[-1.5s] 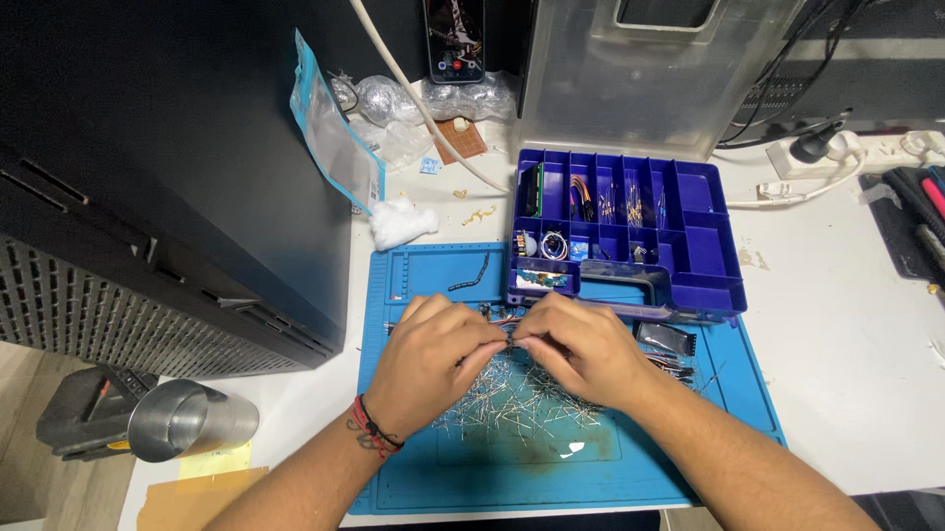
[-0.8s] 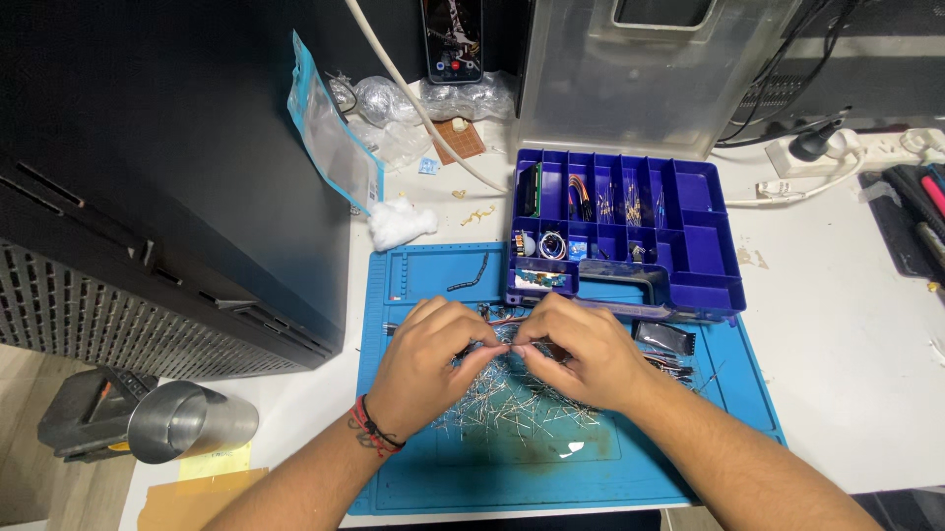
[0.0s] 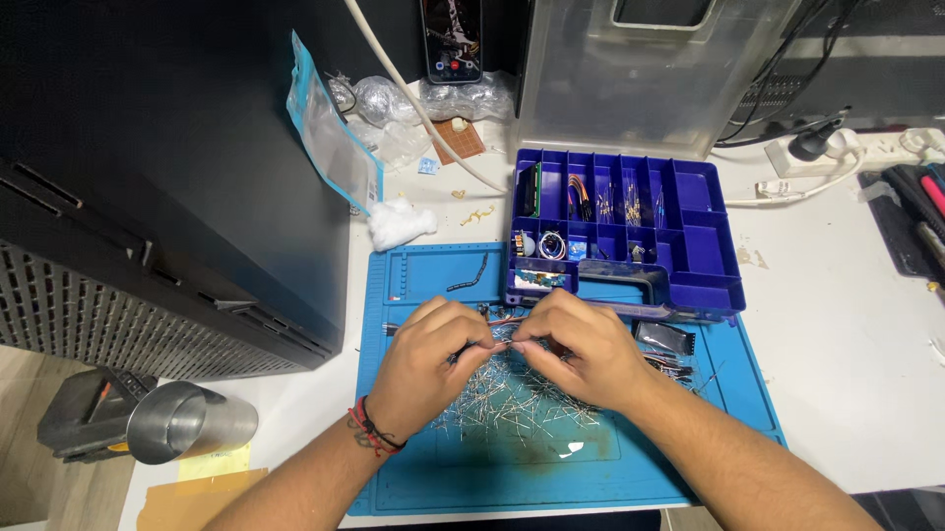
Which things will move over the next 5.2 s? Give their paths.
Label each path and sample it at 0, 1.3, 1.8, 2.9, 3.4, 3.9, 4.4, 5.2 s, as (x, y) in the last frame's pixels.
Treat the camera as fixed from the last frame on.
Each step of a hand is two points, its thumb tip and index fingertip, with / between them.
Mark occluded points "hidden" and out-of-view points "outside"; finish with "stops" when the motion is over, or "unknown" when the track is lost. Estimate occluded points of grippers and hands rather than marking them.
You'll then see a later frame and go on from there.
left hand: (496, 341)/(494, 344) (481, 338)/(493, 332) (484, 378)/(501, 357) (470, 340)/(484, 344) (470, 347)/(492, 335) (494, 341)/(498, 335) (481, 327)/(487, 312) (493, 335)/(502, 332)
right hand: (516, 337)/(516, 338) (663, 207)/(682, 178) (567, 303)/(590, 313) (518, 369)/(515, 369) (519, 344)/(518, 343) (522, 333)/(518, 332) (518, 331)/(520, 312) (516, 333)/(514, 332)

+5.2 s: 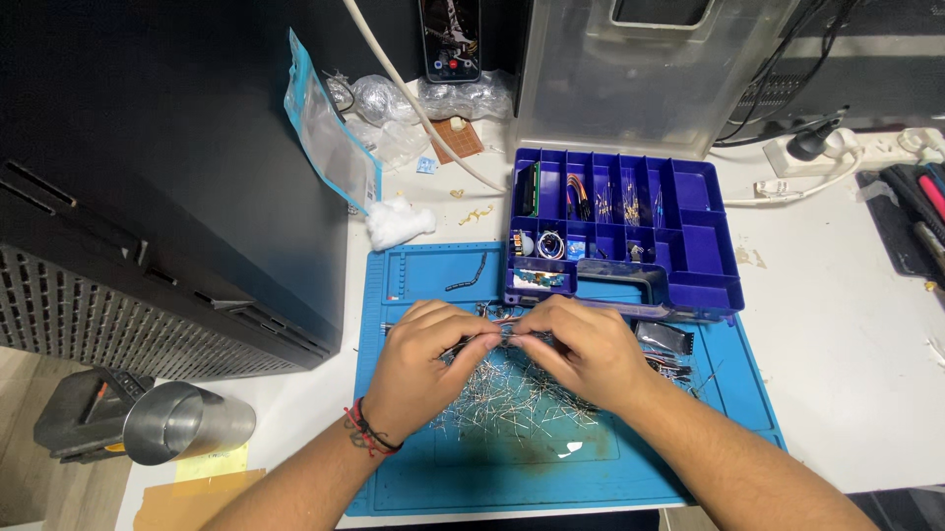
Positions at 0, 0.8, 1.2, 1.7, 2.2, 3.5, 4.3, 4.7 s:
small resistor: (506, 335) (510, 342) (511, 343) (511, 346) (512, 348) (510, 355) (549, 301) (648, 205)
left hand: (492, 335)/(501, 331) (496, 342)/(508, 338) (498, 344)/(509, 340) (501, 345)/(511, 341) (502, 348)/(511, 344) (500, 350)/(503, 354) (462, 312)/(481, 304) (480, 323)/(482, 305)
right hand: (515, 333)/(513, 332) (513, 336)/(513, 339) (516, 335)/(518, 339) (515, 341)/(517, 343) (515, 340)/(518, 343) (515, 349)/(519, 355) (558, 296)/(564, 303) (661, 213)/(673, 218)

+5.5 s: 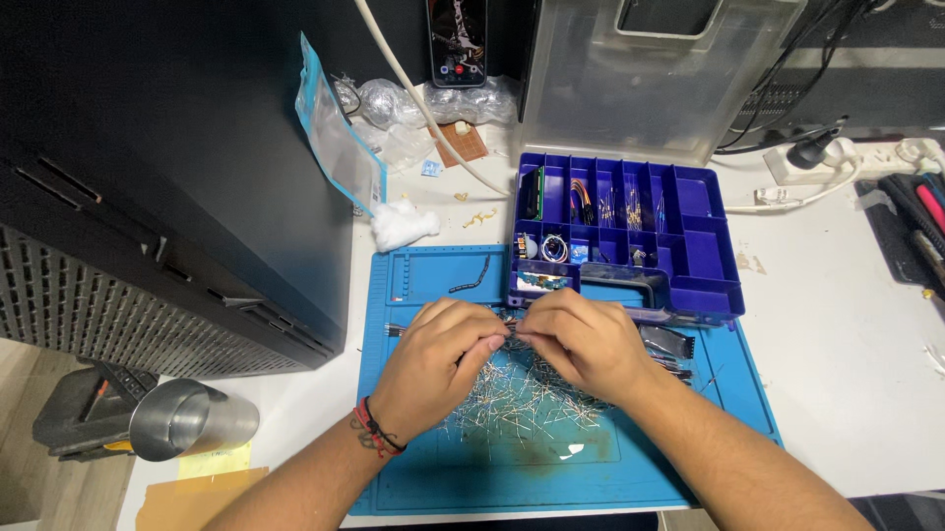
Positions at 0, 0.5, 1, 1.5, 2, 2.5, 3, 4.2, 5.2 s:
left hand: (498, 335)/(508, 333) (499, 341)/(506, 336) (496, 338)/(504, 337) (502, 346)/(514, 343) (506, 347)/(512, 343) (503, 355)/(496, 353) (506, 349)/(502, 346) (500, 345)/(502, 344) (497, 341)/(508, 338)
right hand: (524, 328)/(520, 327) (525, 329)/(523, 331) (526, 335)/(526, 329) (522, 339)/(519, 342) (518, 344)/(522, 344) (509, 362)/(515, 341) (511, 362)/(519, 340) (519, 336)/(519, 340) (525, 331)/(523, 337)

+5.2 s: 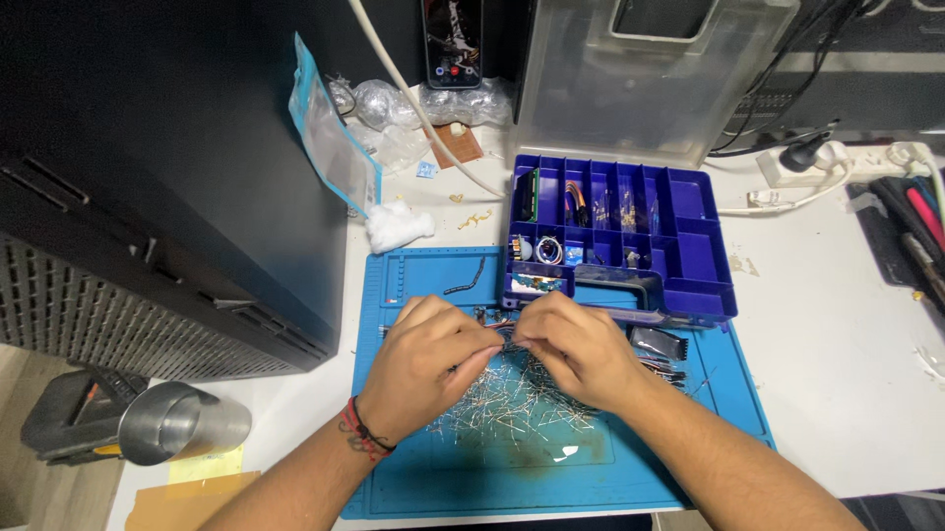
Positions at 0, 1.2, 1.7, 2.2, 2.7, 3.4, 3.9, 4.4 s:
left hand: (492, 342)/(503, 340) (469, 340)/(487, 332) (451, 328)/(477, 325) (460, 331)/(485, 327) (489, 340)/(498, 329) (494, 347)/(503, 346) (501, 354)/(499, 351) (503, 359)/(495, 353)
right hand: (519, 333)/(517, 339) (581, 270)/(584, 255) (490, 397)/(493, 366) (504, 375)/(514, 372) (518, 346)/(526, 347) (514, 352)/(518, 356) (510, 350)/(513, 352) (512, 360)/(516, 345)

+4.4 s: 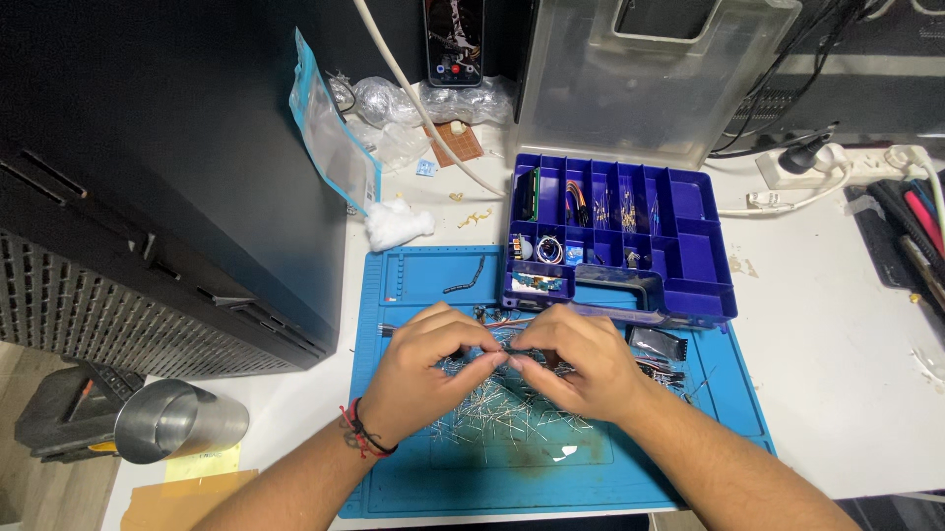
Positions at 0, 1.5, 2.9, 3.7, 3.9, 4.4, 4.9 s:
small resistor: (506, 351) (505, 339) (641, 212) hidden hidden hidden hidden
left hand: (505, 359)/(497, 353) (490, 344)/(497, 341) (496, 348)/(499, 335) (474, 347)/(476, 325) (468, 344)/(474, 325) (470, 340)/(472, 326) (474, 336)/(475, 321)
right hand: (514, 360)/(519, 345) (517, 338)/(515, 328) (647, 219)/(661, 229) (539, 320)/(533, 303) (528, 332)/(525, 321) (525, 333)/(523, 330) (521, 335)/(518, 329)

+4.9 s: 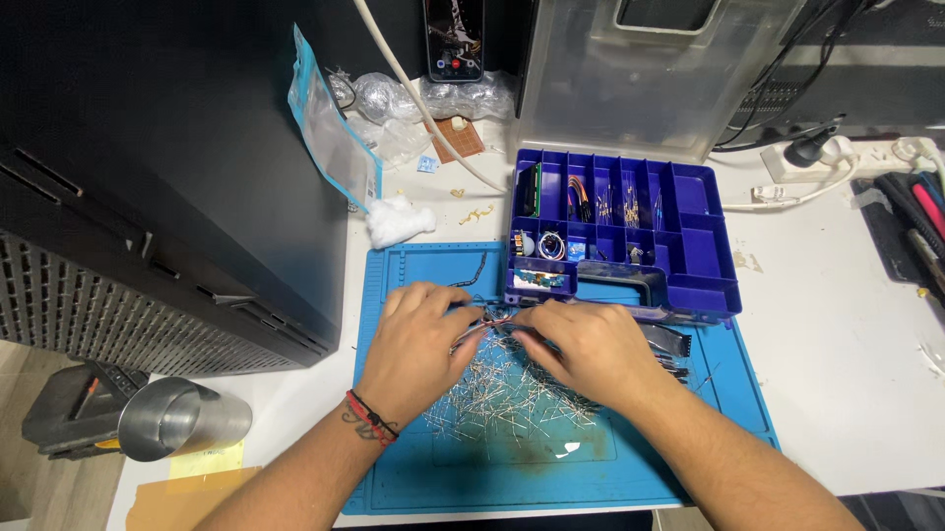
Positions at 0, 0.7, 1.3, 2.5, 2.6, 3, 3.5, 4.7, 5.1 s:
multicolored ribbon of jumper wires: (501, 324) (501, 324) (519, 320) stops
left hand: (476, 333)/(477, 318) (479, 322)/(478, 321) (478, 322)/(476, 317) (489, 320)/(491, 314) (491, 322)/(494, 318) (490, 327)/(492, 322) (503, 335)/(505, 330) (501, 342)/(503, 343) (494, 346)/(497, 351)
right hand: (523, 332)/(520, 326) (514, 327)/(521, 332) (567, 290)/(566, 288) (540, 304)/(531, 298) (540, 304)/(531, 296) (537, 308)/(527, 295) (522, 336)/(516, 327) (517, 349)/(530, 354) (514, 354)/(524, 358)

